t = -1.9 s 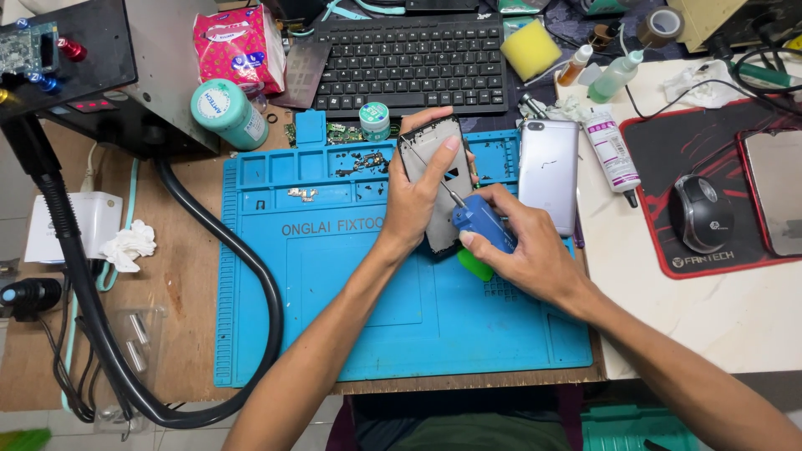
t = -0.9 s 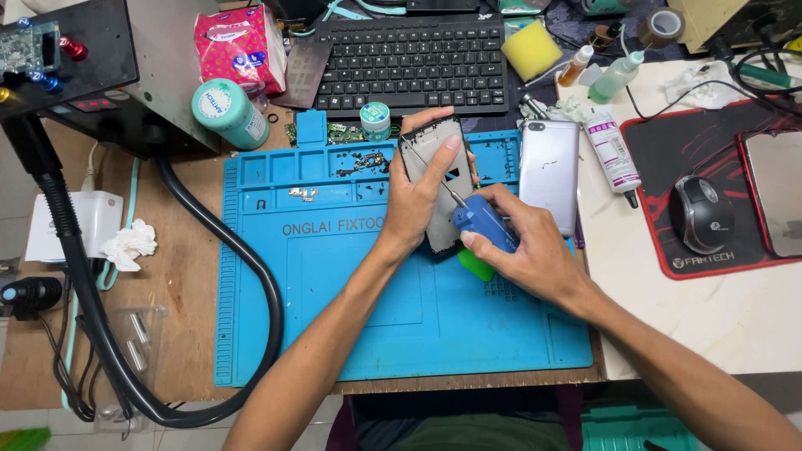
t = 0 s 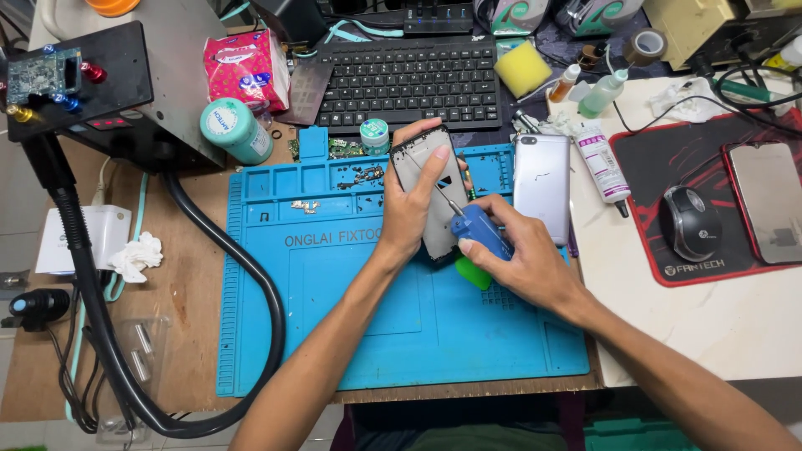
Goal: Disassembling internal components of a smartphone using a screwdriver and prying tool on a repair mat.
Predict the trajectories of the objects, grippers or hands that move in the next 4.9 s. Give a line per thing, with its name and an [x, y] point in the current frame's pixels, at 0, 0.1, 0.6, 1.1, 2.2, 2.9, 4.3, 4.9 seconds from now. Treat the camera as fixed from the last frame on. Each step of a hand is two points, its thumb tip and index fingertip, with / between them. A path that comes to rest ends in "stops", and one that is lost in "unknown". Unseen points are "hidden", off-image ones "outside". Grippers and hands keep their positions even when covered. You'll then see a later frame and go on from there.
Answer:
blue electric rotary tool with metal shaft: [489, 242] [490, 244] [494, 248] [495, 247] [490, 250] [485, 250] [486, 249] [514, 228]
left hand: [443, 149]/[439, 117] [441, 146]/[435, 115] [444, 148]/[430, 109] [445, 149]/[435, 112] [454, 153]/[442, 116] [460, 155]/[453, 121] [462, 161]/[459, 126] [456, 162]/[462, 155]
right hand: [463, 241]/[465, 213] [466, 237]/[467, 215] [475, 229]/[471, 216] [477, 228]/[472, 214] [464, 237]/[462, 221] [460, 246]/[457, 224] [463, 245]/[459, 221] [500, 202]/[493, 187]

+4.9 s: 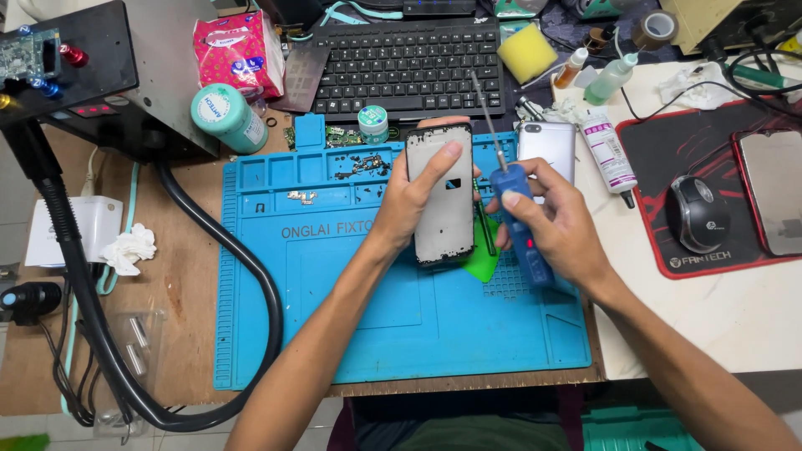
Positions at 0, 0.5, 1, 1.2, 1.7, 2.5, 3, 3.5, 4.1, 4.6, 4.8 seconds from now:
smartphone frame with grey metal plate: [442, 194] [469, 223] [478, 236] [478, 237] [476, 240] [465, 241] [452, 244] [454, 246] [453, 240] [447, 239] [442, 236]
blue electric rotary tool with metal shaft: [521, 223] [579, 167] [592, 170] stops
left hand: [460, 153]/[466, 146] [448, 164]/[504, 179] [463, 173]/[514, 186] [456, 169]/[528, 189] [462, 185]/[531, 177] [476, 181]/[507, 224] [479, 184]/[500, 216] [477, 191]/[500, 211] [474, 176]/[503, 214] [454, 174]/[514, 207] [457, 169]/[513, 207]
right hand: [505, 194]/[497, 179] [548, 169]/[584, 129] [554, 172]/[596, 126] [553, 171]/[599, 120] [560, 149]/[561, 131] [495, 170]/[494, 166] [493, 170]/[494, 178] [496, 172]/[498, 185] [510, 164]/[512, 169] [504, 157]/[497, 145] [488, 174]/[479, 171]

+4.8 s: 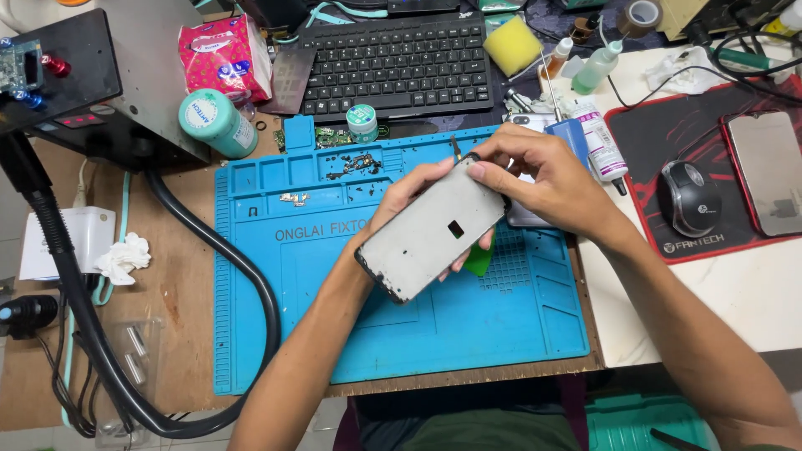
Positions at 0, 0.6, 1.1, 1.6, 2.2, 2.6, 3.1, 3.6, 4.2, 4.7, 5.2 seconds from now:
smartphone frame with grey metal plate: [434, 229] [380, 144] [361, 147] [363, 152] [381, 180] [386, 187] [389, 193] [386, 187] [387, 196] [390, 200] [378, 185]
green-handled prying blade: [459, 154] [459, 154] [468, 184] [543, 165] [519, 207] [517, 208] [508, 212] [503, 216] [508, 224] [504, 225] [499, 220]
left hand: [445, 162]/[503, 196] [427, 140]/[427, 99] [413, 142]/[403, 98] [421, 136]/[436, 102] [443, 155]/[461, 147] [445, 156]/[452, 141] [451, 158]/[442, 137] [446, 159]/[457, 151] [445, 167]/[453, 163] [443, 165]/[448, 163] [434, 156]/[440, 163]
right hand: [475, 165]/[466, 163] [488, 124]/[474, 109] [457, 188]/[453, 157] [511, 150]/[499, 120] [488, 183]/[485, 167] [487, 188]/[485, 172] [482, 186]/[482, 176] [477, 187]/[473, 180] [482, 194]/[478, 188] [478, 196]/[476, 190] [471, 191]/[467, 185]

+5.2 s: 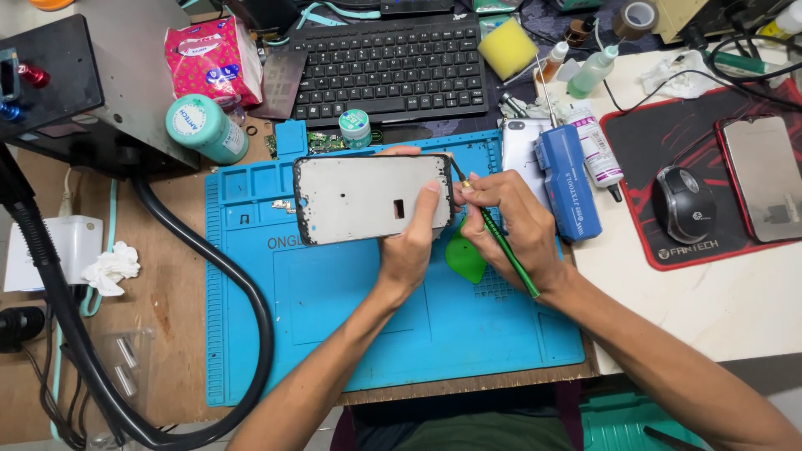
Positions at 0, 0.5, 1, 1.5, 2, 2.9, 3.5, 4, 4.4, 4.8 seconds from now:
smartphone frame with grey metal plate: [372, 198] [361, 173] [370, 198] [377, 213] [379, 216] [371, 196] [366, 190] [368, 193] [364, 189] [361, 173]
left hand: [430, 168]/[436, 175] [422, 173]/[443, 167] [436, 173]/[408, 138] [455, 182]/[439, 162] [450, 183]/[427, 161] [419, 179]/[415, 150] [432, 180]/[458, 158] [433, 179]/[460, 189] [428, 178]/[452, 187] [422, 189]/[424, 158]
right hand: [467, 202]/[463, 196] [469, 197]/[465, 194] [457, 213]/[460, 205] [464, 204]/[464, 198] [467, 206]/[466, 203] [459, 202]/[457, 204] [463, 212]/[468, 214] [471, 206]/[469, 210] [463, 206]/[464, 210] [464, 211]/[464, 216]

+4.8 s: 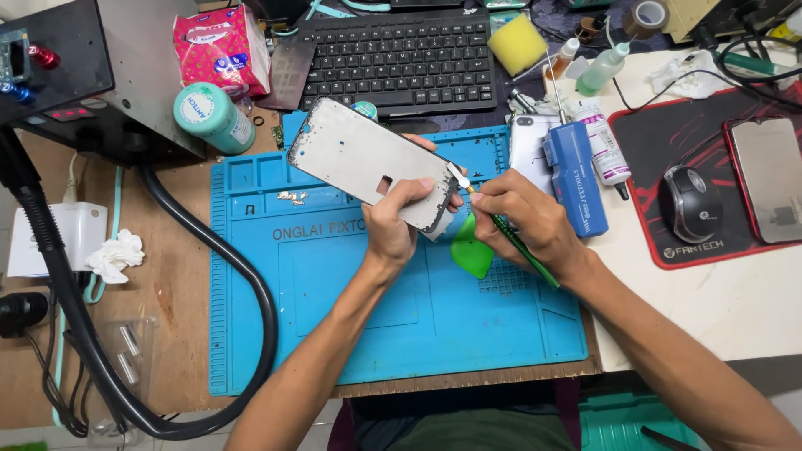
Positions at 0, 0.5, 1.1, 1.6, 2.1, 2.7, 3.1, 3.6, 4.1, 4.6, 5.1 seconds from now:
smartphone frame with grey metal plate: [371, 164] [377, 173] [376, 173] [373, 163] [379, 160] [382, 156] [399, 154] [392, 152] [397, 155] [375, 188] [387, 211]
left hand: [433, 182]/[435, 151] [444, 174]/[463, 187] [443, 177]/[461, 192] [436, 181]/[455, 181] [431, 184]/[446, 151] [432, 184]/[450, 147] [447, 195]/[459, 146] [442, 189]/[457, 151] [451, 196]/[463, 160] [449, 174]/[466, 170] [451, 176]/[439, 160]
right hand: [472, 205]/[473, 210] [485, 199]/[486, 201] [483, 203]/[482, 207] [477, 203]/[480, 212] [482, 203]/[485, 211] [482, 208]/[486, 218] [484, 200]/[485, 211] [481, 207]/[490, 212] [480, 205]/[485, 209] [484, 196]/[490, 195] [480, 200]/[482, 201]

